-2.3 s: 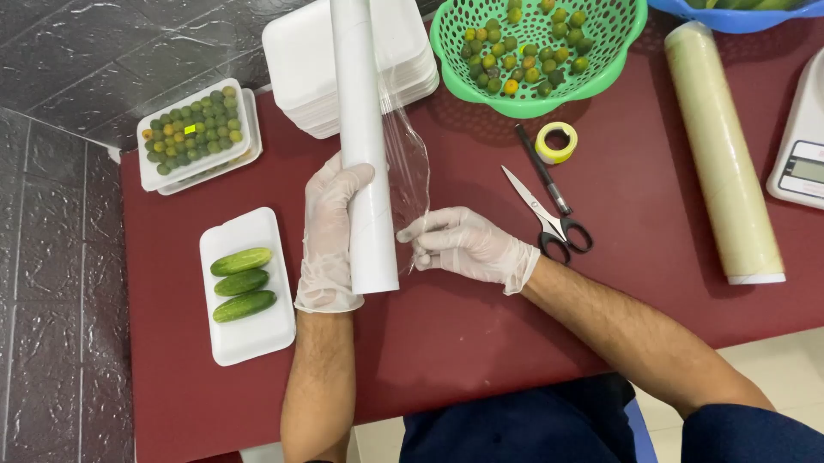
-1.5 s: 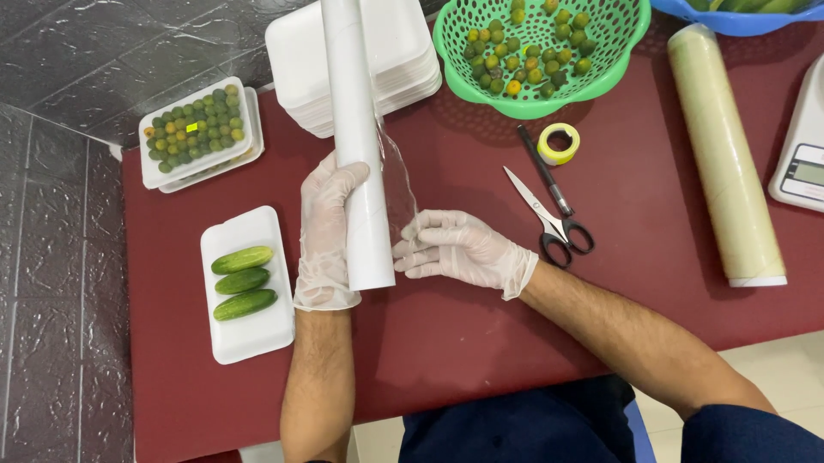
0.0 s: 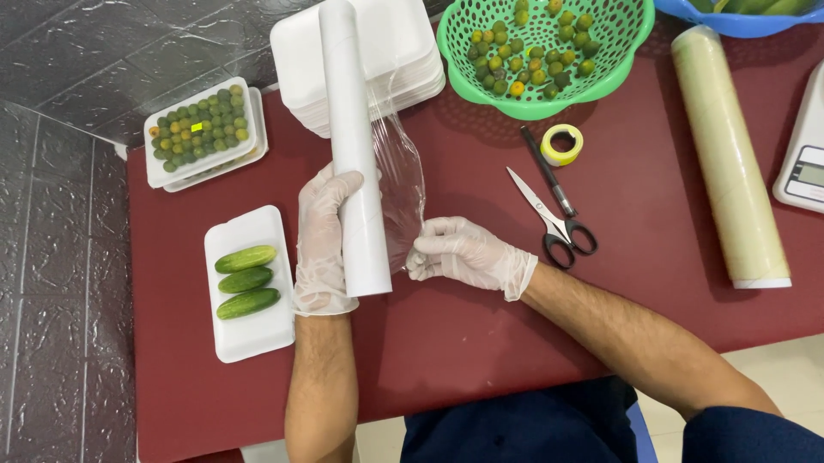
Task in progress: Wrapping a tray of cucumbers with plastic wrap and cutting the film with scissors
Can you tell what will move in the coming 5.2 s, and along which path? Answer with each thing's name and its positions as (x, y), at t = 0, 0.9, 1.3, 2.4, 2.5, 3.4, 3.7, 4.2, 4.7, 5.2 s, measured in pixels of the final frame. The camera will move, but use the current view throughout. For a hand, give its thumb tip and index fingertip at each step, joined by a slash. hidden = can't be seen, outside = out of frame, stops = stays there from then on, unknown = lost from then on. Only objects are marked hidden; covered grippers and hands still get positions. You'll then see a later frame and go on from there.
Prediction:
white roll of plastic wrap: (353, 144) (346, 140) (347, 140) (339, 144) (342, 145) (353, 141) (348, 140) (339, 143) (352, 141) (373, 145)
left hand: (365, 182)/(367, 164) (359, 178)/(360, 159) (359, 178)/(361, 163) (352, 181)/(354, 162) (355, 182)/(358, 163) (367, 183)/(371, 162) (361, 183)/(364, 163) (348, 178)/(350, 158) (359, 184)/(362, 164) (382, 186)/(386, 163)
right hand: (414, 244)/(422, 252) (409, 246)/(395, 242) (411, 250)/(403, 253) (407, 273)/(411, 281) (409, 274)/(412, 283) (411, 271)/(408, 275) (412, 278)/(411, 284) (416, 280)/(416, 286) (410, 275)/(399, 272) (411, 222)/(391, 237)

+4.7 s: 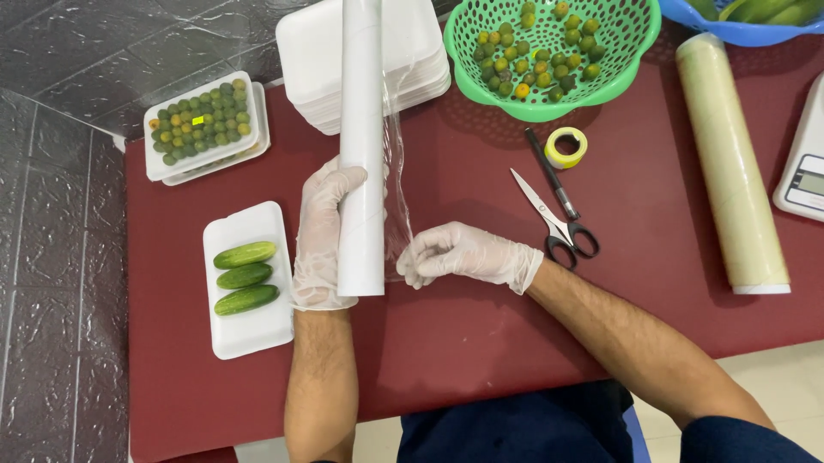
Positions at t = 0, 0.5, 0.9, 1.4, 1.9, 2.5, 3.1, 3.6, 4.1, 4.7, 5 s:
white roll of plastic wrap: (362, 136) (384, 141) (381, 143) (362, 155) (368, 176) (417, 212) (408, 215) (400, 210) (396, 208) (410, 181) (407, 166)
left hand: (368, 180)/(371, 160) (393, 182)/(396, 160) (389, 184)/(391, 160) (360, 194)/(370, 151) (389, 190)/(381, 175) (437, 238)/(429, 210) (424, 238)/(421, 209) (410, 233)/(415, 211) (406, 229)/(411, 224) (422, 196)/(423, 184) (422, 181)/(420, 170)
right hand: (415, 273)/(404, 270) (417, 220)/(396, 235) (419, 223)/(410, 233) (416, 223)/(411, 233) (432, 186)/(420, 188) (492, 121)/(465, 122) (499, 127)/(488, 131) (496, 131)/(482, 135) (497, 132)/(484, 136) (518, 127)/(458, 137) (484, 161)/(454, 160)

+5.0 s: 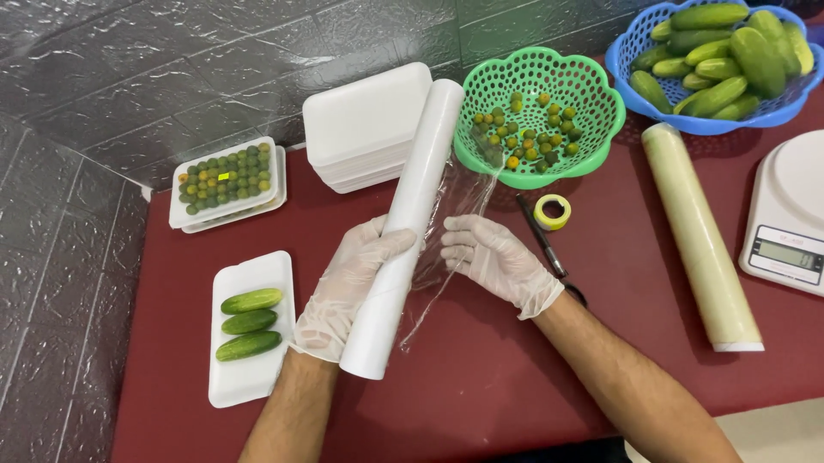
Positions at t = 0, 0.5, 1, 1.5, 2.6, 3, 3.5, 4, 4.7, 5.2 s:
white roll of plastic wrap: (407, 226) (408, 217) (402, 215) (403, 203) (387, 198) (379, 198) (375, 204) (386, 227) (417, 279) (411, 279)
left hand: (420, 240)/(418, 230) (434, 229)/(422, 206) (415, 222)/(411, 207) (418, 214)/(419, 205) (419, 202)/(405, 185) (407, 199)/(398, 193) (402, 205)/(396, 196) (419, 230)/(412, 209) (433, 284)/(426, 256) (427, 283)/(416, 258)
right hand: (475, 225)/(448, 223) (466, 225)/(459, 231) (466, 225)/(461, 235) (467, 228)/(443, 228) (445, 262)/(437, 263) (448, 264)/(441, 265) (437, 270)/(430, 269) (454, 170)/(419, 191) (477, 190)/(465, 191) (468, 198)/(462, 199)

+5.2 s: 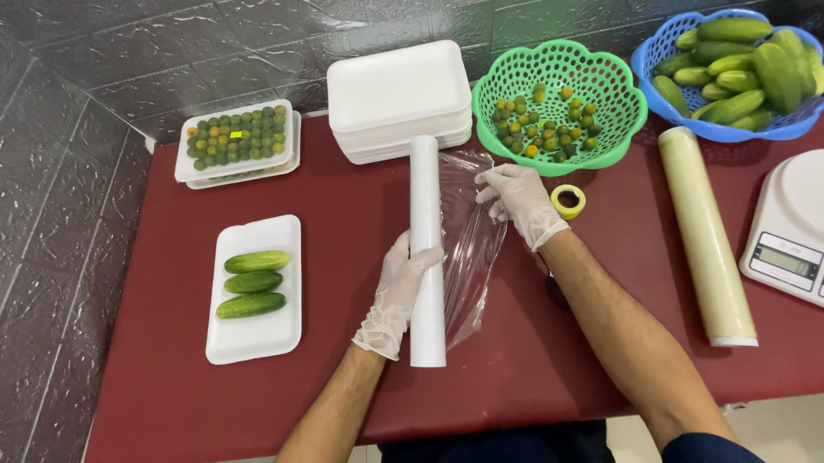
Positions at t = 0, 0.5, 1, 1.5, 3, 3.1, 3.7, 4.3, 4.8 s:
left hand: (443, 252)/(431, 229) (439, 257)/(423, 241) (448, 255)/(425, 240) (442, 243)/(425, 234) (437, 239)/(432, 237) (436, 238)/(431, 237) (442, 240)/(426, 233) (449, 253)/(411, 234) (444, 257)/(401, 223)
right hand: (486, 177)/(479, 178) (476, 184)/(469, 188) (475, 181)/(482, 169) (501, 243)/(506, 235) (494, 227)/(490, 238) (498, 225)/(492, 237) (501, 262)/(505, 235) (465, 219)/(464, 191) (442, 226)/(448, 187)

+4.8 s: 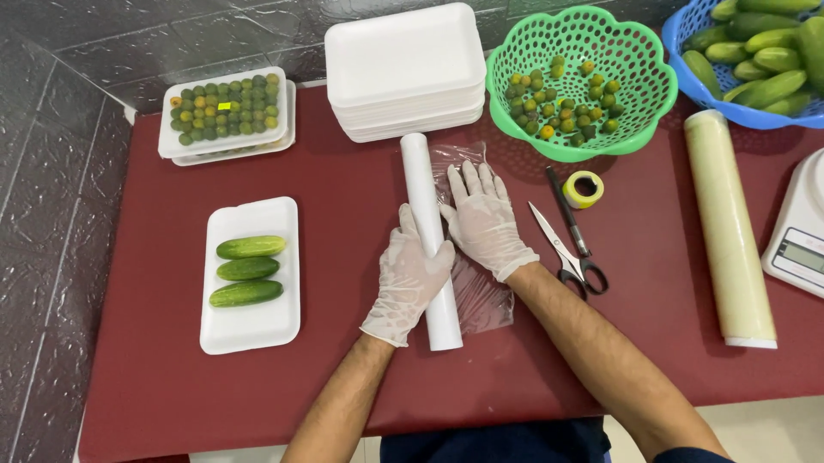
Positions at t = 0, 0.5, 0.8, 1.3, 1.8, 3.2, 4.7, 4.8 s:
white roll of plastic wrap: (429, 239) (427, 236) (426, 235) (416, 240) (406, 244) (378, 245) (357, 247) (353, 249)
left hand: (447, 246)/(401, 207) (452, 243)/(416, 191) (461, 235)/(444, 194) (428, 245)/(430, 200) (435, 253)/(423, 218) (392, 253)/(395, 221) (373, 233)/(361, 211) (364, 232)/(363, 207)

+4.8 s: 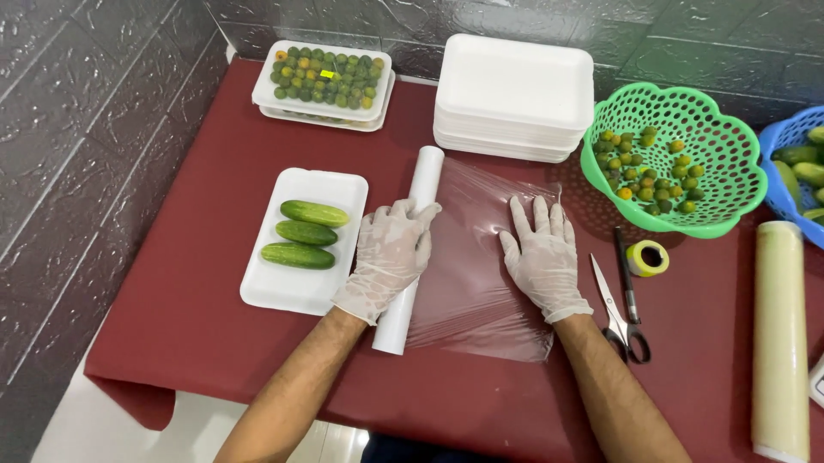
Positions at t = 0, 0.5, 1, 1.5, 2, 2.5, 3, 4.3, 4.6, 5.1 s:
white roll of plastic wrap: (411, 247) (401, 246) (394, 246) (390, 246) (385, 244) (383, 243) (378, 239) (389, 240) stops
left hand: (426, 234)/(433, 210) (424, 231)/(418, 208) (405, 232)/(421, 209) (411, 232)/(409, 205) (404, 227)/(406, 209) (406, 246)/(404, 208) (386, 244)/(400, 208) (414, 249)/(416, 212) (411, 255)/(417, 215) (406, 250)/(410, 215)
right hand: (502, 236)/(513, 202) (502, 235)/(513, 202) (501, 236)/(513, 204) (502, 237)/(513, 203) (502, 236)/(513, 203) (503, 235)/(513, 202) (504, 234)/(514, 201) (500, 323)/(505, 240) (522, 362)/(511, 271) (515, 358)/(505, 272)

